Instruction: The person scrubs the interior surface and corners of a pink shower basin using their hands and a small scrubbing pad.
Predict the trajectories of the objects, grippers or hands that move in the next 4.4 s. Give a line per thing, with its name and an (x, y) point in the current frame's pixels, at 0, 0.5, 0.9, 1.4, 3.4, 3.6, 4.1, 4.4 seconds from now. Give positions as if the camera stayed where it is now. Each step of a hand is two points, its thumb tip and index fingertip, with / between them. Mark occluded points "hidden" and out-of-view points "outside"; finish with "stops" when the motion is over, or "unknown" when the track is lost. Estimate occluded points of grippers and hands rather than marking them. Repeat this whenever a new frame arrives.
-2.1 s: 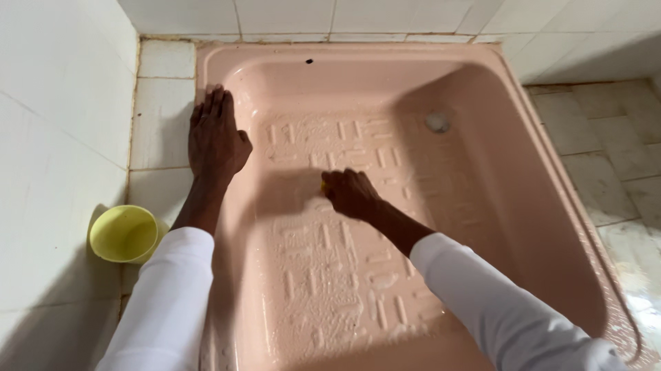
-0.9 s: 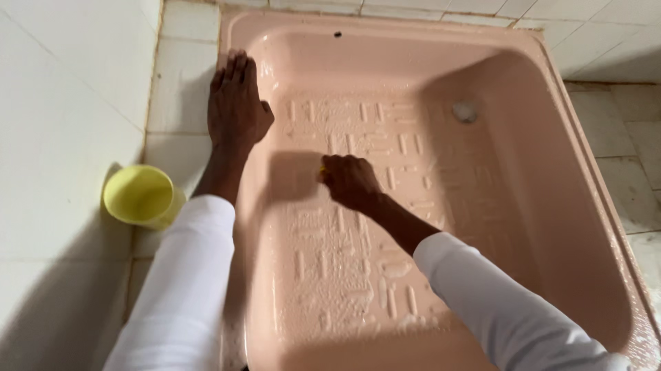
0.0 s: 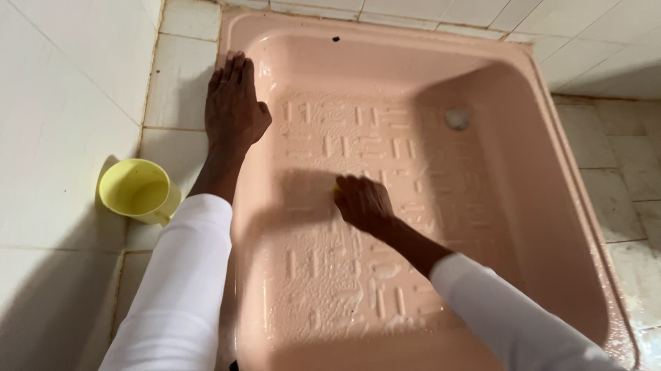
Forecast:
left hand: (255, 102)/(246, 61) (260, 102)/(249, 61) (262, 105)/(250, 60) (260, 104)/(244, 57) (262, 112)/(249, 94) unknown
right hand: (337, 193)/(339, 183) (332, 192)/(341, 200) (354, 216)/(363, 223) (351, 228)/(357, 232) (358, 347)/(359, 339) (387, 325)/(393, 317) (278, 335)/(290, 321) (270, 310)/(287, 306)

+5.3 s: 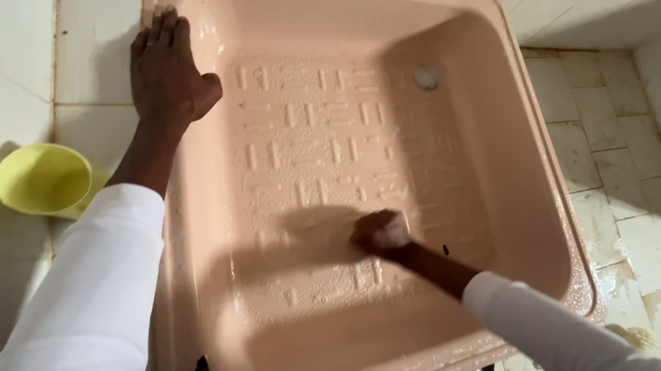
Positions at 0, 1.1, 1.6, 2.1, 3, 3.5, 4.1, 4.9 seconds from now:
left hand: (199, 75)/(174, 16) (205, 70)/(194, 21) (311, 174)/(305, 134) (327, 175)/(315, 130) (333, 159)/(319, 115) (319, 157)/(311, 115) (317, 170)/(306, 124) (299, 176)/(303, 123)
right hand: (356, 214)/(366, 223) (358, 193)/(364, 196) (369, 168)/(375, 175) (358, 164)/(367, 172) (362, 190)/(369, 194) (346, 141)/(354, 151) (355, 125)/(359, 130) (353, 154)/(361, 161)

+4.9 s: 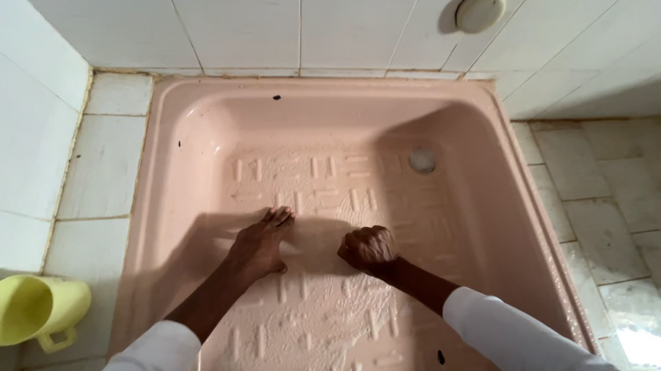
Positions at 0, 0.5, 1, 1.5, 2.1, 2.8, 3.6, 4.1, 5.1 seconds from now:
small yellow scrubbing pad: hidden hidden hidden (248, 132) (282, 123) (375, 134) (343, 136) (334, 139) (334, 156)
left hand: (284, 273)/(289, 218) (279, 263)/(290, 206) (275, 268)/(280, 208) (277, 262)/(286, 207) (271, 261)/(283, 205) (285, 258)/(298, 199) (281, 260)/(293, 202) (286, 267)/(296, 204) (289, 264)/(298, 200)
right hand: (340, 246)/(350, 251) (278, 182)/(290, 187) (244, 144)/(245, 140) (234, 149)/(230, 142) (271, 141)/(267, 134) (374, 139)/(375, 132) (345, 138)/(347, 133) (337, 142)/(341, 136) (332, 160)/(341, 161)

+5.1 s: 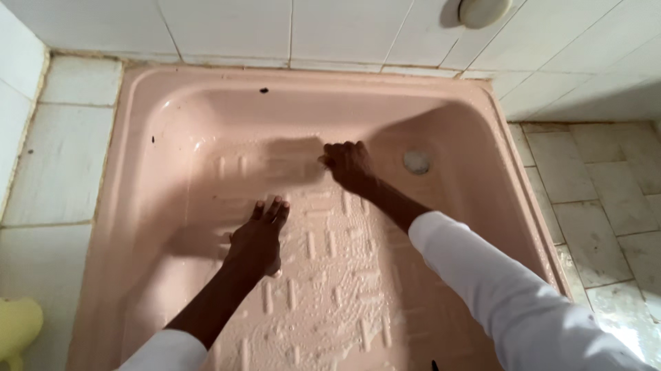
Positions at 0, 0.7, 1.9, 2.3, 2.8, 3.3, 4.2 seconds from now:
right hand: (324, 162)/(333, 164) (340, 154)/(343, 156) (353, 190)/(363, 198) (355, 169)/(364, 180) (368, 131)/(376, 140) (357, 139)/(364, 147) (346, 151)/(354, 155)

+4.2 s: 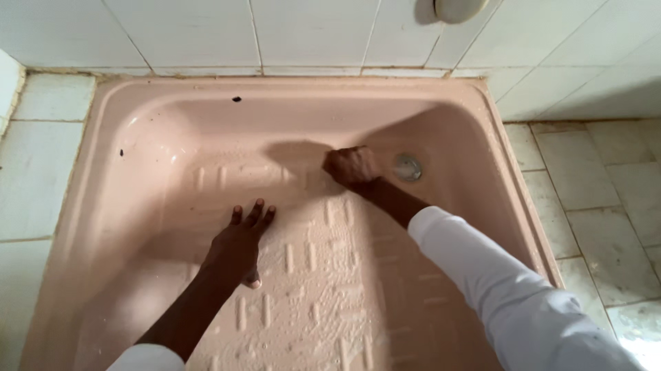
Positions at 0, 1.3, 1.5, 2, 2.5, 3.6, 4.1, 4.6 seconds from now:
left hand: (254, 289)/(273, 209) (256, 283)/(275, 205) (255, 281)/(273, 205) (269, 273)/(290, 203) (267, 289)/(284, 212) (272, 281)/(286, 204) (296, 296)/(322, 231) (302, 288)/(322, 231)
right hand: (330, 158)/(339, 162) (370, 188)/(375, 189) (340, 188)/(344, 190) (365, 219)/(368, 221) (370, 211)/(373, 217) (379, 226)/(381, 235) (369, 225)/(371, 231) (388, 243)/(390, 249)

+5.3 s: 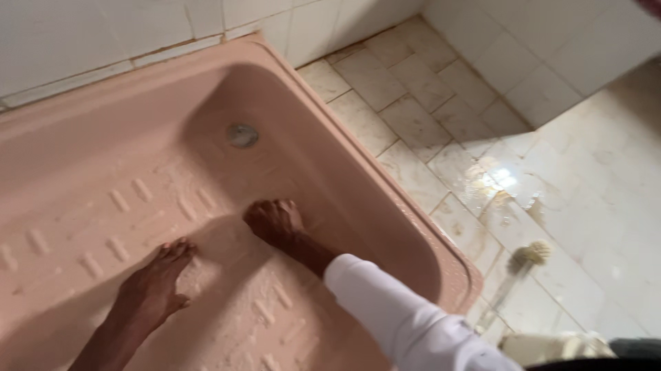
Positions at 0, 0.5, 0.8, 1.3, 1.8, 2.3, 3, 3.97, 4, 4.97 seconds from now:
left hand: (190, 300)/(189, 245) (200, 301)/(200, 248) (205, 302)/(205, 248) (201, 299)/(209, 245) (202, 296)/(210, 244) (200, 303)/(206, 246) (202, 294)/(209, 243) (203, 297)/(208, 243) (204, 296)/(209, 242) (199, 305)/(203, 251)
right hand: (254, 220)/(262, 228) (254, 247)/(261, 251) (252, 248)/(260, 253) (267, 252)/(274, 257) (254, 245)/(261, 249) (251, 249)/(260, 253) (273, 266)/(282, 270) (261, 333)/(267, 330) (267, 335)/(273, 332) outside

